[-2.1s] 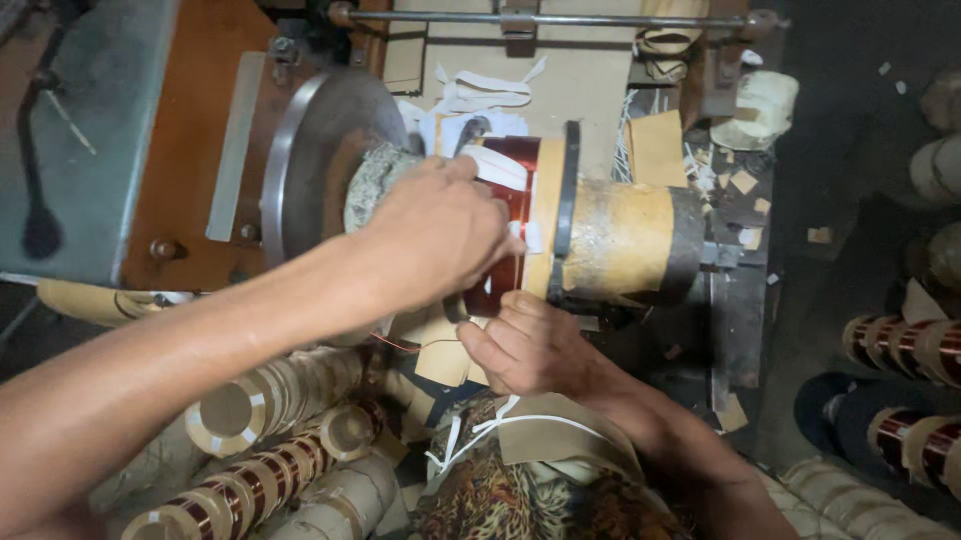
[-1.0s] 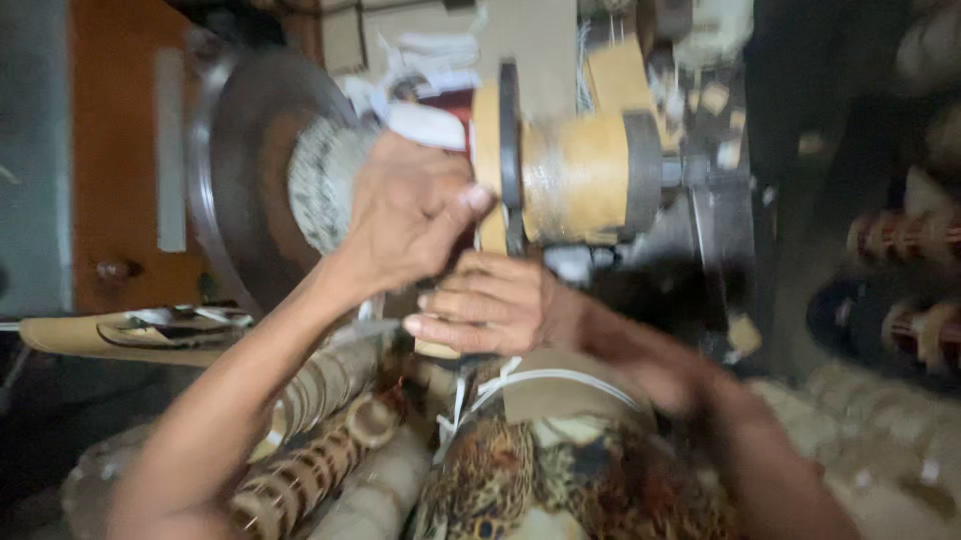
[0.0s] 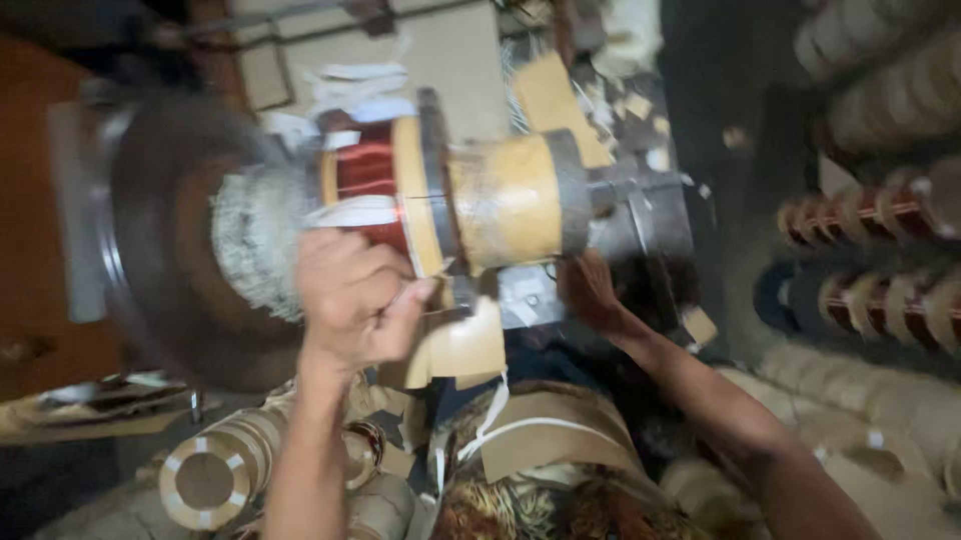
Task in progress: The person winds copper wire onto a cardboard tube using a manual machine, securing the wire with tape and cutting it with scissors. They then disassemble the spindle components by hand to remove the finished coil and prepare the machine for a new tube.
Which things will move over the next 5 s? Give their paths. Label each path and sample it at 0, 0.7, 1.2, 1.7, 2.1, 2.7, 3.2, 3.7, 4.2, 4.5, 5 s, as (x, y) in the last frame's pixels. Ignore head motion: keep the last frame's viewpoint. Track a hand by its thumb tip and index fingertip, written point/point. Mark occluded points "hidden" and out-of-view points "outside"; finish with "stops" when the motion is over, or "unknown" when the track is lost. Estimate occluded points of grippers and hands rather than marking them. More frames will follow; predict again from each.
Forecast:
black-handled scissors: (553, 270) (521, 388) (427, 429) (407, 428) (389, 406) (351, 440) (411, 363) (444, 338) (475, 383) (554, 295) (568, 268)
copper wire coil on cardboard tube: (378, 202) (354, 254) (370, 252) (373, 247) (390, 239) (395, 202) (390, 217) (387, 209) (375, 206) stops
red slotted end disc: (440, 195) (450, 196) (450, 196) (450, 196) (450, 196) (462, 181) (460, 195) (450, 196) stops
tan cylindrical spacer: (515, 198) (524, 200) (524, 200) (524, 200) (524, 200) (533, 179) (530, 189) (526, 186) stops
white cloth tape strip: hidden (374, 289) (382, 264) (367, 333) hidden hidden hidden hidden hidden hidden hidden
white cloth tape strip: hidden hidden hidden hidden hidden hidden (367, 187) (387, 250) (342, 313) hidden hidden
left hand: (428, 279)/(394, 300) (405, 293)/(348, 261) (393, 259)/(378, 255) (348, 333)/(347, 323) (354, 174)/(354, 173) (425, 300)/(398, 293) (371, 231)/(311, 194) (377, 249)/(361, 260) (294, 328)/(336, 286) (317, 416)/(333, 401) (526, 292)/(511, 263)
right hand: (540, 267)/(541, 264) (519, 400)/(507, 410) (483, 439)/(456, 417) (482, 444)/(446, 442) (496, 383)/(431, 418) (459, 498)/(397, 487) (513, 402)/(443, 433) (490, 393)/(461, 408) (470, 436)/(474, 434) (521, 335)/(525, 344) (569, 270)/(574, 257)

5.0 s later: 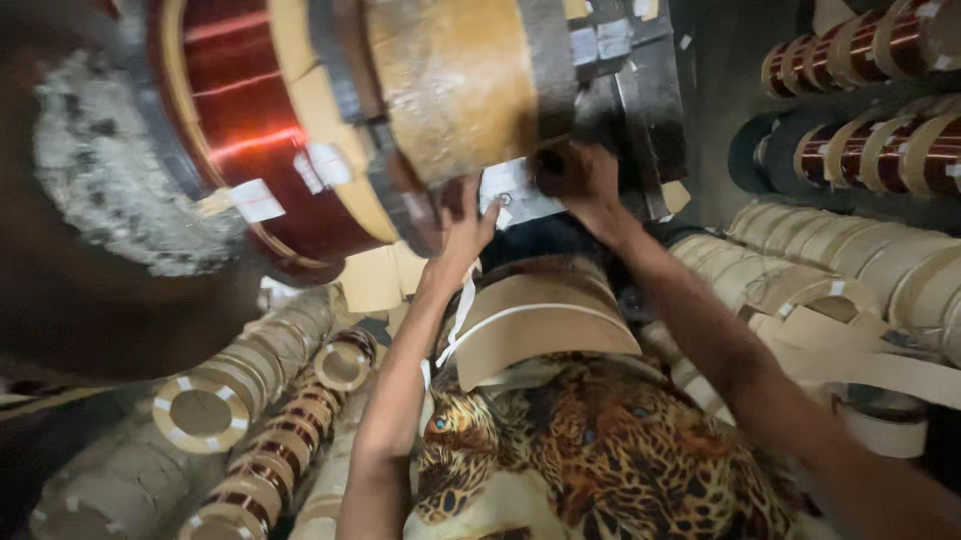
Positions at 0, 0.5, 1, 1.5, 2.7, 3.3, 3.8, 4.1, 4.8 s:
black-handled scissors: (543, 166) (553, 138) (553, 138) (553, 138) hidden hidden hidden hidden hidden
copper wire coil on cardboard tube: (270, 135) (270, 135) (270, 135) (270, 135) (288, 153) (301, 133) (298, 132) (306, 130) (259, 134)
red slotted end disc: (375, 120) (375, 120) (375, 120) (375, 120) (351, 99) (394, 122) (346, 60) (310, 14) (270, 12)
tan cylindrical spacer: (466, 83) (466, 83) (466, 83) (466, 83) (466, 111) (466, 100) (466, 79) (478, 97) (454, 104)
large steel hand wheel with grey hub: (98, 180) (98, 180) (98, 180) (98, 180) (33, 163) (72, 151) (79, 170) (58, 156) (41, 149)
left hand: (496, 201)/(477, 170) (474, 185)/(469, 167) (409, 289)/(409, 292) (409, 306)/(411, 301) (12, 313)/outside (158, 325)/(41, 333) (136, 328)/(5, 310) (70, 311)/outside (68, 315)/outside
right hand: (543, 171)/(547, 156) (586, 75)/(586, 66) outside outside (277, 292)/(268, 211) (317, 347)/(357, 266) (270, 244)/(284, 159) (262, 239)/(289, 140) (204, 285)/(241, 126)

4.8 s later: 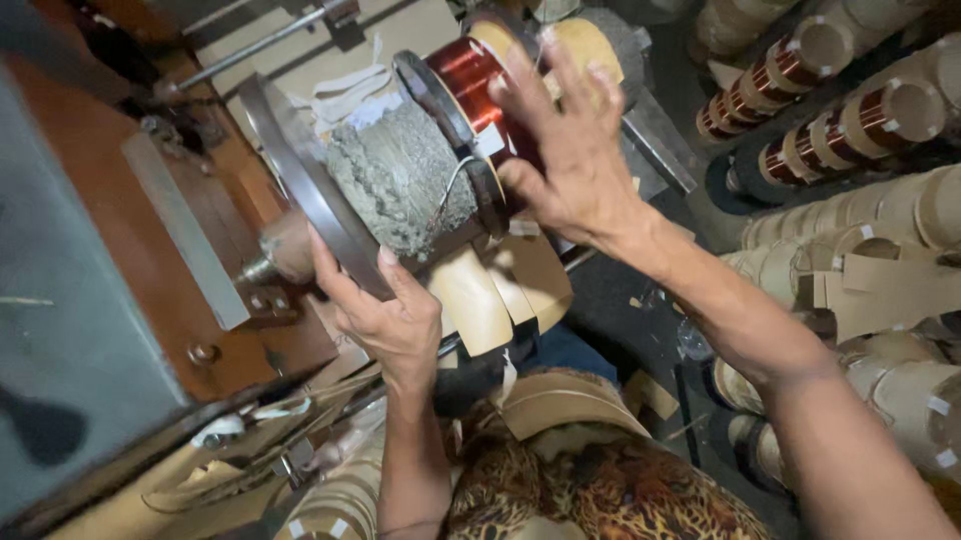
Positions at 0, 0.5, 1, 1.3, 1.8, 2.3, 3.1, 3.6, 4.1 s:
red slotted end disc: (503, 23) (521, 52) (536, 77) (541, 71) hidden hidden (529, 57) (517, 26) (512, 25)
left hand: (382, 251)/(311, 225) (378, 251)/(303, 227) (376, 246)/(297, 218) (391, 270)/(326, 253) (396, 270)/(335, 252) (393, 267)/(333, 257) (397, 270)/(336, 263) (398, 269)/(343, 270) (390, 272)/(339, 267)
right hand: (487, 180)/(506, 69) (495, 187)/(509, 101) (510, 226)/(503, 127) (509, 220)/(526, 121) (504, 169)/(519, 90) (484, 172)/(515, 62) (523, 165)/(530, 89) (498, 152)/(500, 82) (496, 149)/(513, 66)

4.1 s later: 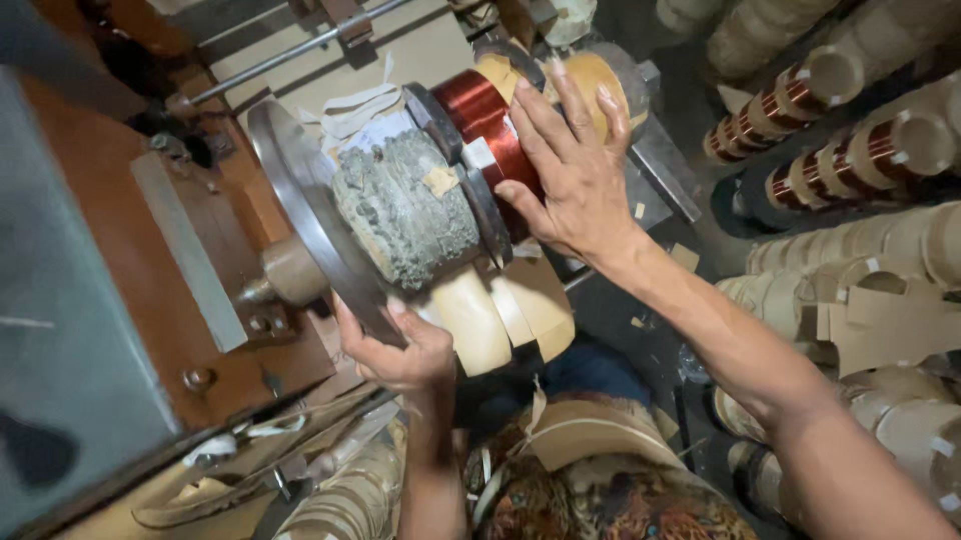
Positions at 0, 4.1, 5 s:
copper wire coil on cardboard tube: (493, 143) (486, 176) (486, 176)
red slotted end disc: (518, 63) (517, 149) (517, 149)
tan cylindrical spacer: (601, 90) (566, 124) (566, 124)
flat metal bar wrench: (664, 183) outside (673, 124)
large steel hand wheel with grey hub: (323, 218) (279, 207) (317, 222)
left hand: (388, 303)/(337, 298) (307, 214)/(274, 261) (397, 295)/(363, 322)
right hand: (498, 185)/(517, 106) outside (682, 118)/(661, 117)

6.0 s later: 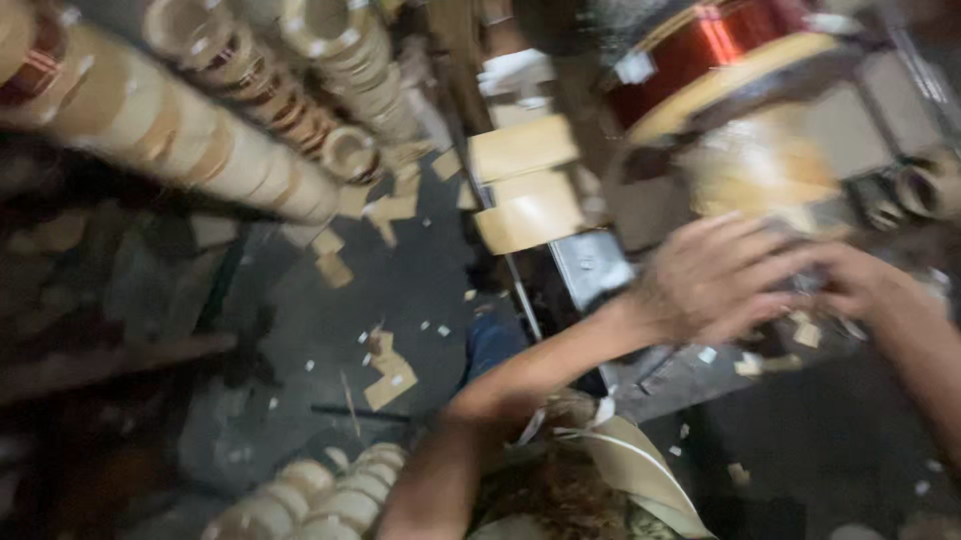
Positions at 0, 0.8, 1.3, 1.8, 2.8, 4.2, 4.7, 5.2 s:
steel hex nut: (808, 278) (807, 290) (806, 298) (815, 308) (834, 329) hidden hidden hidden
steel hex nut: (787, 269) (787, 269) (787, 269) (787, 269) (787, 269) (774, 285) (766, 311) (790, 305)
left hand: (779, 312)/(801, 250) (761, 330)/(785, 314) (770, 307)/(803, 309) (740, 288)/(774, 323) (720, 330)/(717, 322) (688, 266)/(710, 284) (679, 267)/(704, 280) (666, 271)/(695, 280)
right hand: (785, 302)/(765, 278) (799, 325)/(808, 315) (828, 307)/(823, 297) (835, 318)/(860, 318) (845, 306)/(832, 297) (787, 286)/(804, 293) (786, 311)/(789, 310) (794, 325)/(802, 317)

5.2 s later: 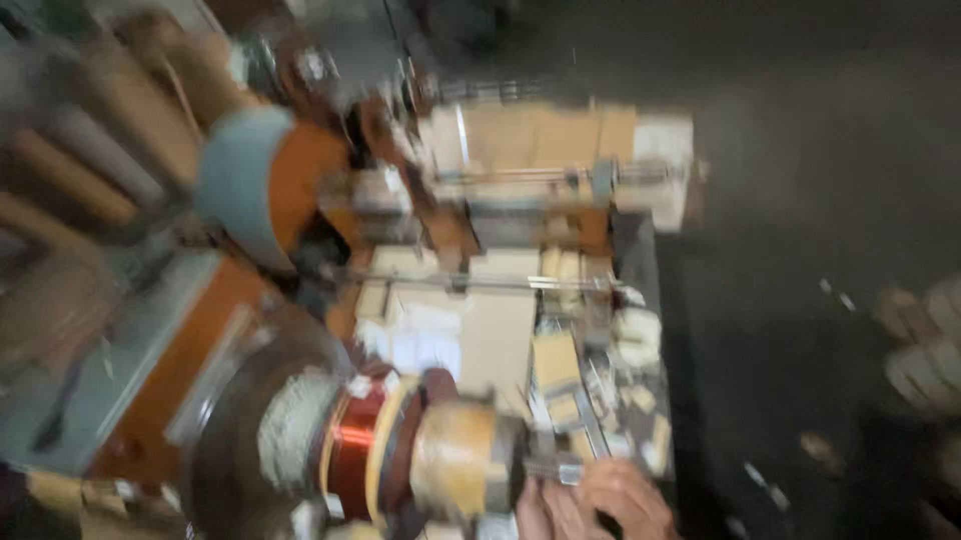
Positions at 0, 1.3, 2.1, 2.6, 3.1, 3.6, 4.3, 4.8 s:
red slotted end disc: (408, 447) (423, 455) (623, 479) (504, 371) (513, 385) (503, 381) stops
tan cylindrical spacer: (466, 457) (497, 463) (713, 519) (527, 354) (518, 358) (509, 361) stops
steel hex nut: (571, 472) hidden hidden hidden (596, 509) (580, 514) (571, 477) (562, 478)
left hand: (537, 490)/(557, 468) (478, 533)/(450, 529) outside/(594, 500) (548, 437)/(550, 427) (497, 483)/(505, 477) outside outside outside
right hand: (574, 503)/(574, 486) (544, 498)/(557, 426) outside (516, 379)/(515, 323) (514, 404)/(519, 395) outside/(586, 521) (579, 502)/(571, 453) (572, 470)/(572, 503)

